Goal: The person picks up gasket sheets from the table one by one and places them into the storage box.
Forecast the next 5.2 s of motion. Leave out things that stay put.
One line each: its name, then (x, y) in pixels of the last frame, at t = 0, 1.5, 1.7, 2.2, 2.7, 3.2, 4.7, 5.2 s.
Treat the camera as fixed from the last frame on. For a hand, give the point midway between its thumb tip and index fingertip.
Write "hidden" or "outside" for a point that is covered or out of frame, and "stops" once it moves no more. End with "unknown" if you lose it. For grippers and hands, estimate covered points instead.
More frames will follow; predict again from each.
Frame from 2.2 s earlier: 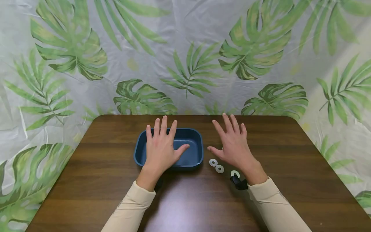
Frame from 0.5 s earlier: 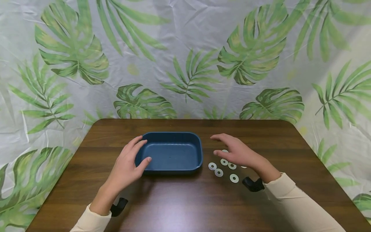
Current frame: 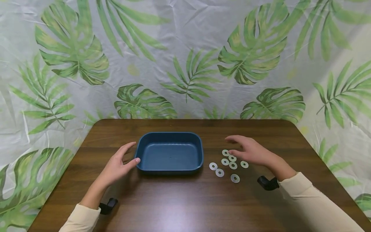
silver metal washer: hidden (246, 157) (246, 157) (246, 157) (247, 156) (247, 156) (222, 134) (204, 128)
right hand: (229, 145) (248, 155) (248, 156) (248, 157) (247, 156) (247, 156) (223, 134) (205, 128)

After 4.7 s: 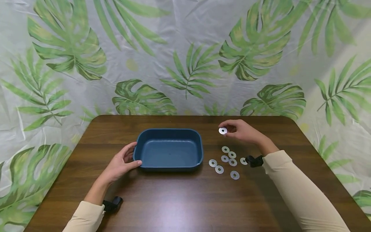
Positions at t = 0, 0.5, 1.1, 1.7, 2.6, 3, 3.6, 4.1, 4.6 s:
silver metal washer: (223, 131) (205, 125) (181, 129) (174, 132) (176, 148) stops
right hand: (224, 131) (205, 125) (182, 130) (176, 133) (185, 129) (198, 129) (220, 136) (236, 149) (241, 157)

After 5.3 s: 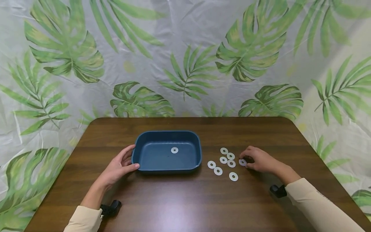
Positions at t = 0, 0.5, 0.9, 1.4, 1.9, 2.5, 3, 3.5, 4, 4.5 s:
silver metal washer: (242, 162) (243, 162) (243, 161) (244, 161) (243, 161) (244, 159) (238, 147) (226, 141) (217, 130) (209, 126)
right hand: (244, 161) (244, 161) (243, 161) (243, 162) (243, 161) (244, 159) (239, 148) (227, 141) (218, 130) (210, 126)

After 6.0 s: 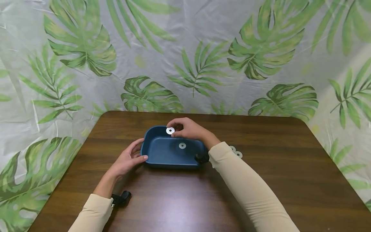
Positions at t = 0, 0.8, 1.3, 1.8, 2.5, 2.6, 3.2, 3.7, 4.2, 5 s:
silver metal washer: (170, 130) (172, 147) stops
right hand: (173, 131) (178, 127) (202, 128) (226, 138) (243, 163) (243, 165) (240, 173) stops

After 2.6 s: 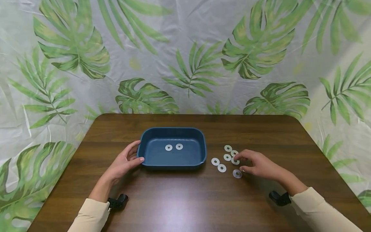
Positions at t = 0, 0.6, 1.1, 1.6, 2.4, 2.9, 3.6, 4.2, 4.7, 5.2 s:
silver metal washer: (237, 173) (237, 173) (236, 173) (237, 172) (237, 173) (237, 172) (235, 164) (233, 150) (223, 143) (213, 136)
right hand: (239, 164) (236, 172) (237, 172) (237, 172) (237, 172) (237, 173) (236, 164) (234, 150) (224, 144) (215, 137)

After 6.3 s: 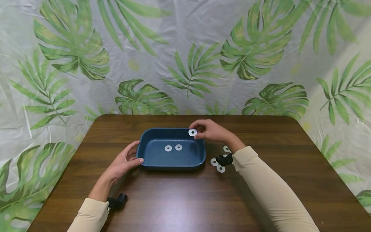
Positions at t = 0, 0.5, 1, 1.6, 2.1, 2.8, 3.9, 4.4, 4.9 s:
silver metal washer: (192, 132) (191, 139) (192, 148) stops
right hand: (194, 133) (194, 130) (212, 134) (232, 144) (237, 151) stops

